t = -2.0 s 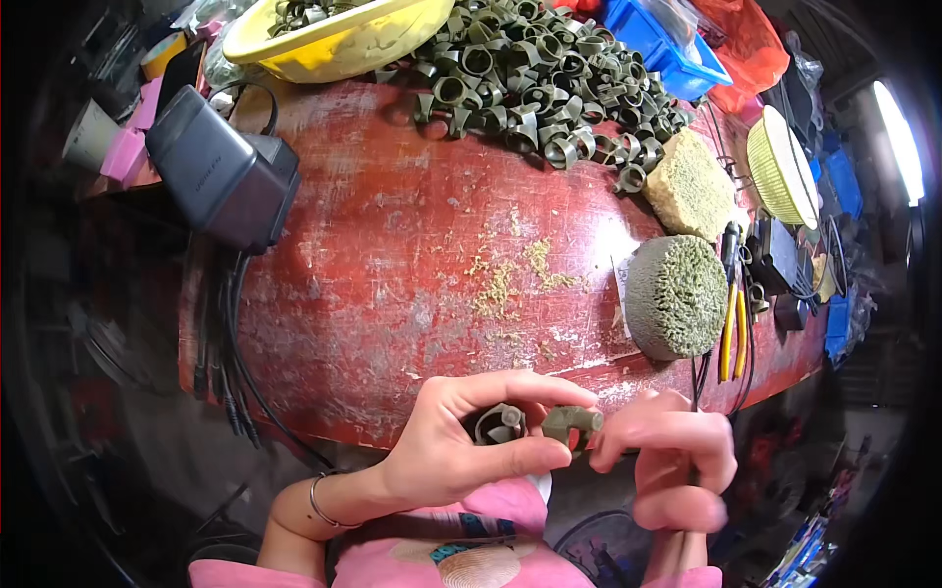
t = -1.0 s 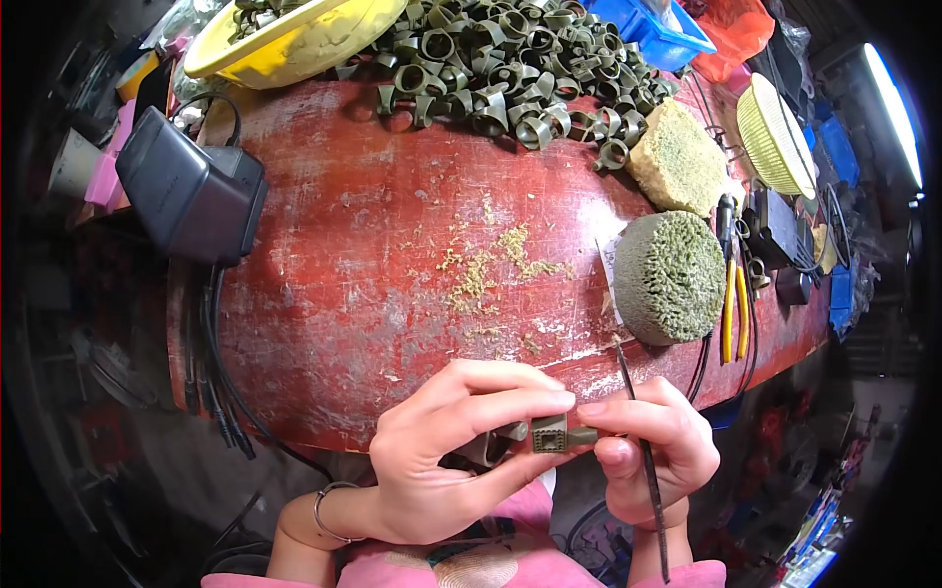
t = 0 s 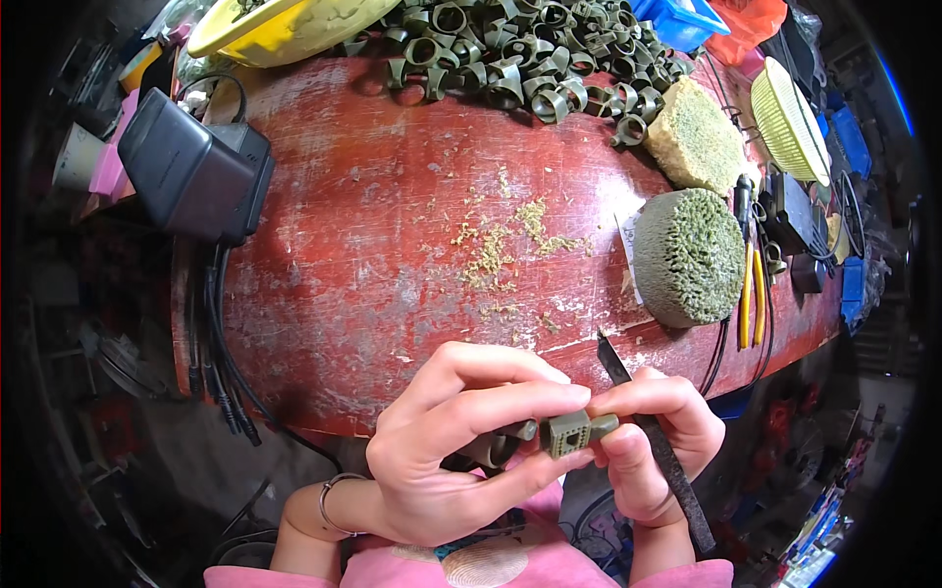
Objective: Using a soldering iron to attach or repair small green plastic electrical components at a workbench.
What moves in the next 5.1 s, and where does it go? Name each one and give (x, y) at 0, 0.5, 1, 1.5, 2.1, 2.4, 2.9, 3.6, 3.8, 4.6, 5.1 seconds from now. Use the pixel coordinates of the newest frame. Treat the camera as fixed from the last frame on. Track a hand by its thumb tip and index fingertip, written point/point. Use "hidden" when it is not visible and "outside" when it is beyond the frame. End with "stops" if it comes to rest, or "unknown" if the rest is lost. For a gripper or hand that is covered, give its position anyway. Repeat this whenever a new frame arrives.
thin black metal blade tool: (658, 441) (721, 384) (628, 238) (671, 445) (710, 420) (710, 459) (691, 480) (712, 482) (701, 475) (685, 495) (708, 491)
green plastic ring piece: (496, 445) (456, 384) (418, 356) (424, 399) (446, 408) (464, 399) (475, 405) (488, 431) (488, 434) (494, 432) (501, 425)
green plastic ring piece: (571, 432) (497, 373) hidden hidden hidden hidden hidden hidden hidden hidden hidden
green plastic ring piece: (630, 129) (630, 129) (604, 159) (507, 374) (540, 391) (555, 380) (566, 392) (575, 417) stops
left hand: (577, 456)/(566, 400) (526, 396)/(522, 352) (492, 367)/(492, 333) (515, 417)/(507, 336) (532, 408)/(543, 351) (553, 405)/(555, 346) (559, 414)/(565, 344) (577, 455)/(574, 372) (579, 467)/(577, 382) (587, 464)/(577, 376) (590, 453)/(582, 393)
right hand: (593, 437)/(597, 397) (644, 265)/(624, 268) (597, 177)/(621, 176) (600, 397)/(622, 337) (631, 393)/(637, 351) (601, 433)/(612, 397) (639, 493)/(617, 441) (627, 475)/(647, 427) (640, 489)/(632, 429) (598, 480)/(620, 447) (659, 467)/(625, 440)

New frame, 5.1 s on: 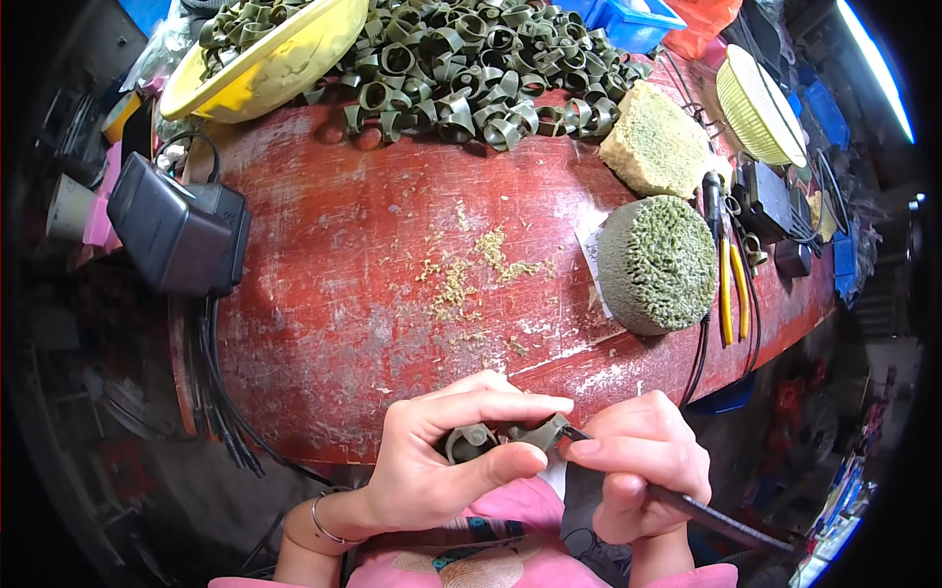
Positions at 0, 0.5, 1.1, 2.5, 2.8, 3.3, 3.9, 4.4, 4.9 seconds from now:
thin black metal blade tool: (674, 498) (611, 533) (662, 500) (619, 451) (623, 441) (731, 346) (782, 365) (750, 412) (678, 419)
green plastic ring piece: (471, 444) (459, 427) (465, 467) (454, 463) (459, 462) (453, 442) (455, 430) (459, 433) (466, 430)
green plastic ring piece: (542, 434) (528, 424) (535, 470) (541, 443) (544, 425) (524, 400) (511, 391) stops
left hand: (553, 467)/(550, 409) (545, 451)/(532, 399) (539, 516)/(556, 439) (533, 467)/(512, 415) (534, 456)/(520, 426) (526, 430)/(505, 413) (517, 412)/(511, 381) (522, 412)/(516, 380) (526, 408)/(525, 371)
right hand: (618, 478)/(587, 453) (530, 517)/(532, 486) (588, 547)/(592, 494) (559, 461)/(581, 425) (566, 446)/(581, 398) (673, 330)/(664, 327) (751, 324)/(730, 317) (724, 361)/(720, 335) (627, 400)/(602, 393)

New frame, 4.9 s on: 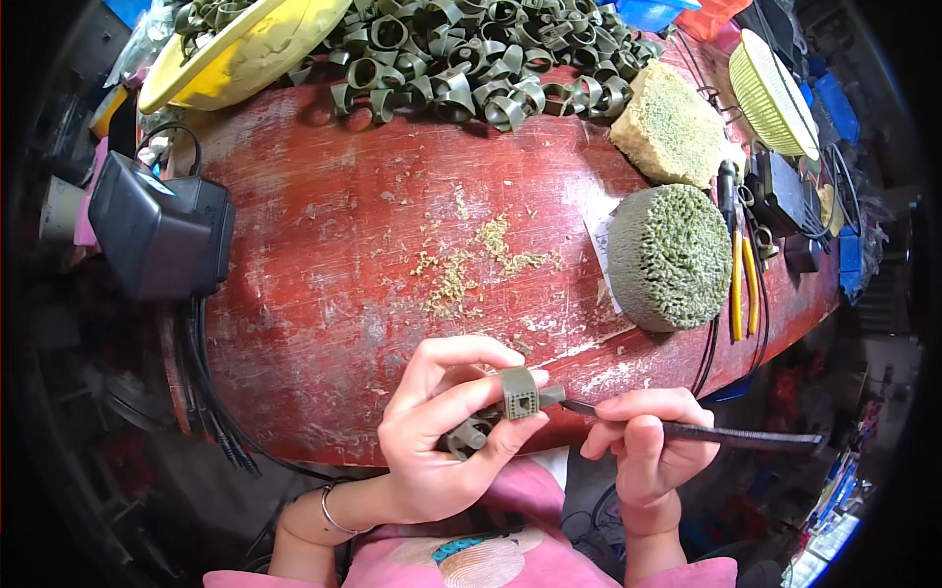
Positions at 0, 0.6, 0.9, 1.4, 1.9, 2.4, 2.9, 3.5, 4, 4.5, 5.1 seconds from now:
thin black metal blade tool: (689, 431) (715, 392) (725, 374) (670, 476) (657, 475) (647, 491) stops
green plastic ring piece: (467, 437) (469, 439) (466, 439) (488, 436) (487, 438) (490, 444) (490, 448) (493, 449) stops
left hand: (530, 413)/(530, 375) (537, 425)/(535, 405) (532, 426)/(533, 411) (535, 402)/(541, 353) (531, 402)/(542, 359) (533, 407)/(522, 402) (533, 412)/(529, 399) unknown
right hand: (637, 409)/(611, 399) (606, 417)/(585, 407) (738, 380)/(649, 389) (624, 468)/(614, 426) (642, 481)/(618, 430) (620, 477)/(615, 439) (619, 483)/(615, 439) (623, 486)/(620, 442) (620, 489)/(618, 440) (617, 493)/(612, 441) (616, 491)/(605, 437)

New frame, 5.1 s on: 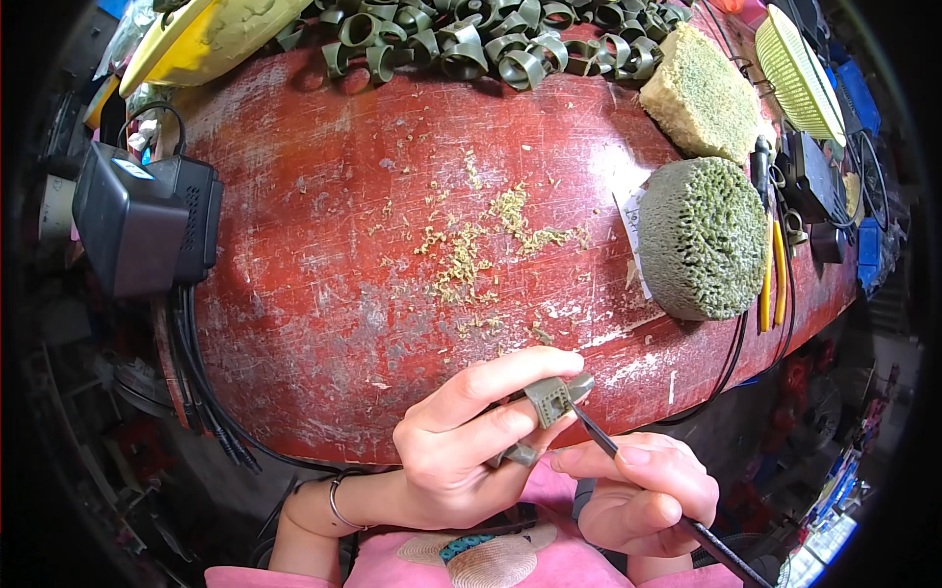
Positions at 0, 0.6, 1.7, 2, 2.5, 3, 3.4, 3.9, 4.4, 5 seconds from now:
thin black metal blade tool: (673, 510) (675, 512) (673, 506) (674, 506) (670, 488) (689, 489) (694, 483) (654, 191) (612, 244) (710, 471)
green plastic ring piece: (512, 454) (514, 458) (515, 457) (515, 458) (526, 463) (521, 463) (523, 458) (451, 421) (419, 396) (429, 426)
green plastic ring piece: (552, 400) (553, 402) (552, 402) (552, 402) (558, 412) (557, 413) (564, 406) (462, 359) (396, 350) (417, 359)
green plastic ring piece: (521, 69) (521, 69) (521, 69) (521, 69) (521, 69) (521, 69) (521, 69) (521, 69) (530, 198) (512, 419)
left hand: (556, 416)/(557, 400) (554, 418)/(556, 406) (548, 420)/(558, 402) (545, 419)/(559, 398) (554, 425)/(574, 401) (548, 421)/(562, 406) (563, 422)/(584, 397) (493, 422)/(543, 371) (483, 390)/(481, 380) (511, 449)/(524, 355)
right hand: (646, 510)/(637, 446) (645, 511)/(647, 451) (647, 510)/(642, 449) (644, 511)/(641, 448) (641, 499)/(648, 435) (648, 516)/(658, 456) (697, 502)/(659, 439) (595, 130)/(604, 102) (574, 192)/(545, 166) (641, 472)/(696, 397)

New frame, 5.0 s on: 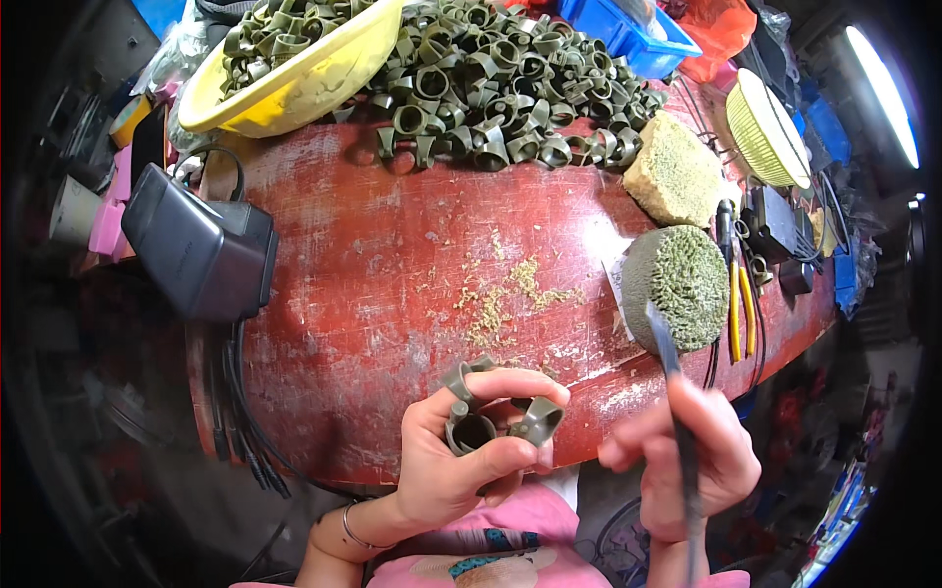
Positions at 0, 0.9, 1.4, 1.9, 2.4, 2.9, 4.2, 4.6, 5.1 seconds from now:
thin black metal blade tool: (686, 441) (674, 508) (694, 499) (707, 498) (625, 529) (694, 514) (685, 494) (663, 457) (648, 445)
green plastic ring piece: (471, 434) (518, 448) (518, 440) (519, 456) (514, 451) (515, 475) (521, 489) (523, 495) (510, 496)
green plastic ring piece: (462, 382) (518, 407) (516, 404) (524, 409) (521, 407) (522, 427) (530, 442) (509, 446) (498, 448)
green plastic ring piece: (537, 420) (592, 429) (588, 421) (591, 448) (587, 447) (589, 473) (587, 475) (594, 460) (585, 465)
left hand: (536, 445)/(541, 378) (551, 451)/(582, 379) (562, 437)/(580, 378) (579, 460)/(591, 409) (584, 456)/(578, 421) (583, 497)/(589, 451) (589, 510)/(598, 450) (583, 478)/(594, 427) (579, 484)/(589, 424)
right hand: (635, 450)/(666, 390) (645, 513)/(656, 484) (670, 505)/(670, 464) (691, 521)/(665, 471) (593, 573)/(606, 519) (667, 525)/(679, 495) (664, 520)/(678, 480) (598, 469)/(621, 433) (614, 466)/(619, 436)

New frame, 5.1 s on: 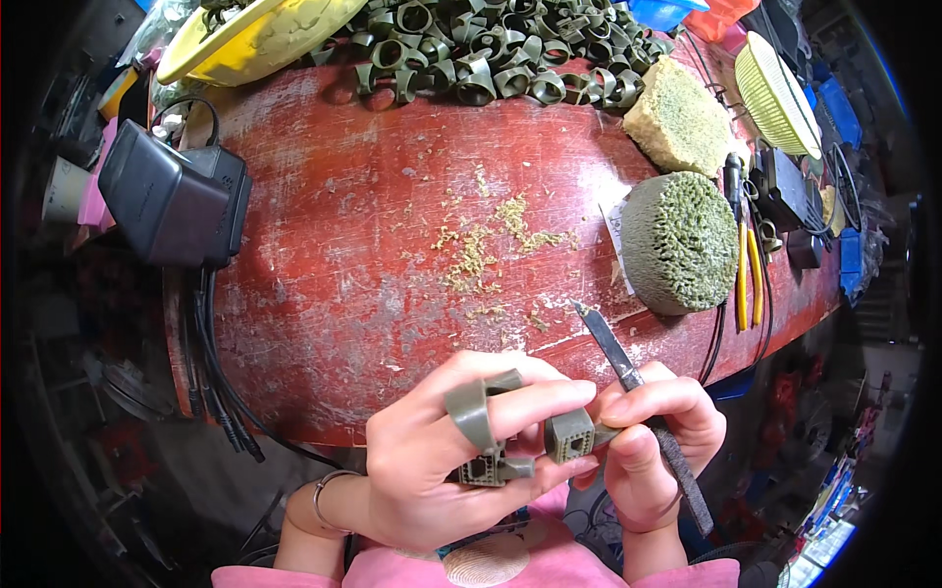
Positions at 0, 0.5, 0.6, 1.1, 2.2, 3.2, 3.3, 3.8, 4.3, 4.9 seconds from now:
thin black metal blade tool: (648, 415) (700, 501) (687, 497) (685, 505) (670, 502) (675, 513) (675, 507) (692, 504) (728, 433) (611, 131)
green plastic ring piece: (486, 467) (488, 460) (476, 455) (478, 466) (494, 479) (501, 483) (502, 477) (487, 468) (475, 433) (438, 410)
green plastic ring piece: (474, 410) (472, 400) (457, 400) (457, 410) (471, 430) (472, 430) (477, 423) (469, 411) (455, 373) (431, 320)
green plastic ring piece: (573, 435) (573, 420) (557, 414) (558, 422) (564, 425) (574, 431) (576, 426) (564, 423) (553, 401) (434, 368)
left hand: (567, 456)/(580, 385) (572, 449)/(566, 380) (565, 444)/(562, 378) (553, 445)/(555, 383) (556, 446)/(566, 390) (571, 450)/(579, 394) (570, 449)/(576, 390) (571, 449)/(565, 386) (560, 427)/(549, 363) (459, 369)/(495, 316)
right hand: (608, 437)/(615, 402) (682, 469)/(605, 474) (669, 485)/(584, 507) (633, 487)/(575, 484) (641, 493)/(647, 457) (664, 480)/(654, 483) (645, 478)/(655, 474) (663, 486)/(675, 465) (699, 390)/(679, 351) (596, 99)/(621, 92)

